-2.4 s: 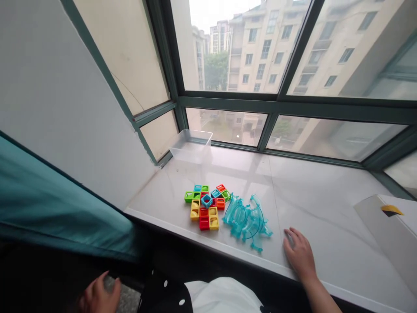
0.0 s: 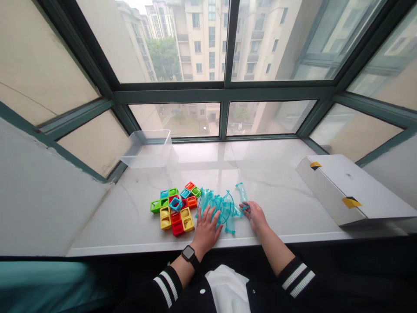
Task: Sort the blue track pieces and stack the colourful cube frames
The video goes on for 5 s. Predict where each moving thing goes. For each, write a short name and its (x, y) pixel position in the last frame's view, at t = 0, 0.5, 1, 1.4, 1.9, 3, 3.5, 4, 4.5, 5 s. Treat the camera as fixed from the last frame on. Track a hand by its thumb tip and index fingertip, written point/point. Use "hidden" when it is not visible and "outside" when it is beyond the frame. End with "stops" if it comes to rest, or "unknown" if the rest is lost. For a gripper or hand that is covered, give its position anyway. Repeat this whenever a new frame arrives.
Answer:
wavy translucent blue track piece: (242, 196) (246, 196) (224, 198) (212, 203) (209, 208) (206, 206) (211, 200) (217, 201) (220, 204) (270, 185)
left hand: (220, 225)/(221, 212) (219, 225)/(221, 213) (227, 211)/(223, 203) (216, 205)/(218, 212) (206, 199)/(212, 208) (215, 209)/(217, 207) (219, 205)/(220, 204) (218, 201)/(224, 204) (225, 207)/(220, 196) (216, 226)/(218, 213)
right hand: (246, 200)/(246, 203) (247, 204)/(250, 201) (230, 214)/(229, 197) (220, 222)/(218, 211) (216, 226)/(216, 230) (217, 220)/(215, 227) (220, 217)/(214, 216) (225, 219)/(220, 218) (225, 227)/(225, 212) (271, 200)/(275, 194)

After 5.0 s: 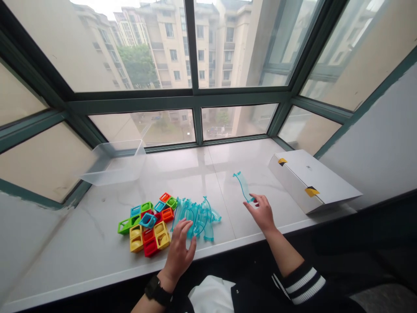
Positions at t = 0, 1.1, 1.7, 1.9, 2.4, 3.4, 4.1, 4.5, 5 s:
wavy translucent blue track piece: (243, 186) (254, 184) stops
curved translucent blue track piece: hidden hidden hidden hidden (208, 229) (208, 229) (210, 220) (205, 222) (201, 222)
left hand: (192, 237)/(193, 223) (195, 237)/(197, 224) (194, 238)/(198, 224) (194, 237)/(198, 224) (194, 237)/(197, 223) (192, 239)/(198, 223) (204, 239)/(208, 226) (204, 231)/(206, 235) (202, 230)/(202, 242)
right hand: (245, 201)/(249, 195) (256, 193)/(260, 189) (256, 192)/(261, 188) (254, 195)/(257, 192) (227, 214)/(227, 215) (228, 214)/(227, 218) (207, 222)/(208, 230) (206, 225)/(208, 235) (205, 232)/(209, 240)

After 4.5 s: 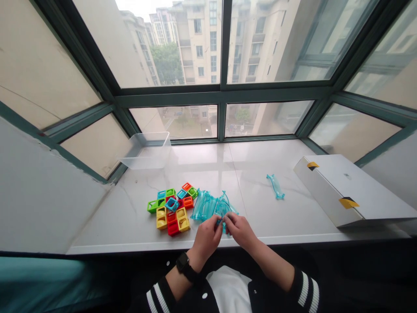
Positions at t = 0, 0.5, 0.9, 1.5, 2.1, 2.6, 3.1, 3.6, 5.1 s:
curved translucent blue track piece: (223, 214) (219, 213) (214, 213) (214, 216) (222, 209) (225, 211) (221, 211) (227, 211) (261, 184)
left hand: (222, 221)/(224, 225) (220, 220)/(219, 232) (213, 210)/(216, 220) (206, 208)/(212, 216) (217, 201)/(218, 204) (220, 204)/(220, 204) (217, 203)/(218, 205) (220, 204)/(225, 205) (210, 230)/(213, 219)
right hand: (224, 216)/(226, 226) (223, 222)/(227, 230) (220, 228)/(221, 233) (221, 226)/(221, 231) (226, 220)/(224, 219) (229, 221)/(227, 223) (225, 223)/(222, 216) (233, 214)/(234, 224) (263, 196)/(260, 191)

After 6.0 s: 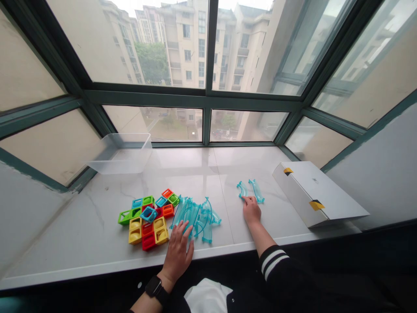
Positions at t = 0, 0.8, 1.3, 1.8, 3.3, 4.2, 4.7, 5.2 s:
curved translucent blue track piece: hidden hidden hidden hidden (196, 224) (196, 227) (200, 210) (202, 194)
left hand: (190, 240)/(194, 227) (189, 240)/(192, 225) (177, 219)/(177, 211) (177, 216)/(177, 209) (197, 221)/(196, 225) (201, 227)/(198, 228) (197, 210)/(201, 208) (201, 196)/(201, 202)
right hand: (247, 202)/(242, 197) (245, 209)/(243, 204) (236, 220)/(232, 218) (235, 221)/(231, 220) (209, 241)/(205, 227) (203, 238)/(199, 229) (202, 206)/(199, 207) (204, 198)/(200, 195)

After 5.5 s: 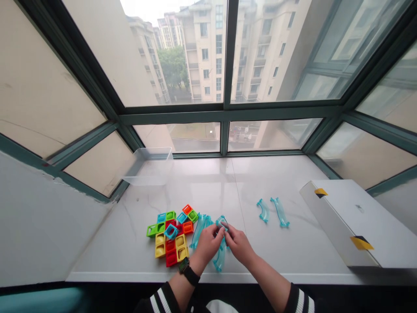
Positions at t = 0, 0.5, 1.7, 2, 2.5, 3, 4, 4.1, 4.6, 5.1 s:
curved translucent blue track piece: (222, 227) (224, 249) (231, 265) (230, 266) (228, 265) (232, 265) (245, 237) (255, 234) (274, 213) (269, 210)
left hand: (223, 227)/(220, 237) (225, 247)/(222, 257) (232, 267)/(229, 275) (230, 265)/(226, 275) (227, 264)/(222, 274) unknown
right hand: (225, 231)/(220, 224) (226, 251)/(221, 239) (235, 250)/(235, 260) (232, 254)/(236, 265) (228, 250)/(234, 267) (233, 251)/(239, 265) (249, 255)/(247, 251) (259, 250)/(257, 245) (273, 223)/(271, 219) (267, 218)/(264, 215)

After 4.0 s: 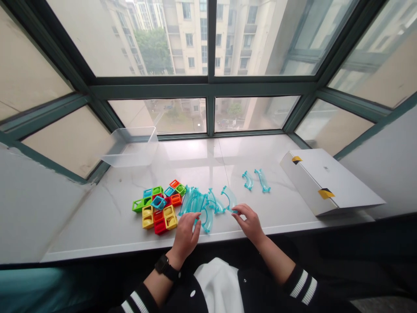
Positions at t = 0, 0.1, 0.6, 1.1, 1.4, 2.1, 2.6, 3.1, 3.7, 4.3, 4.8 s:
curved translucent blue track piece: (230, 199) (239, 196) (256, 179) (252, 179) stops
right hand: (234, 213)/(232, 211) (243, 208)/(241, 206) (256, 188)/(254, 186) (251, 185)/(249, 184) (251, 186)/(248, 185) (251, 188)/(249, 184) (252, 189)/(251, 183) (251, 188)/(249, 184) stops

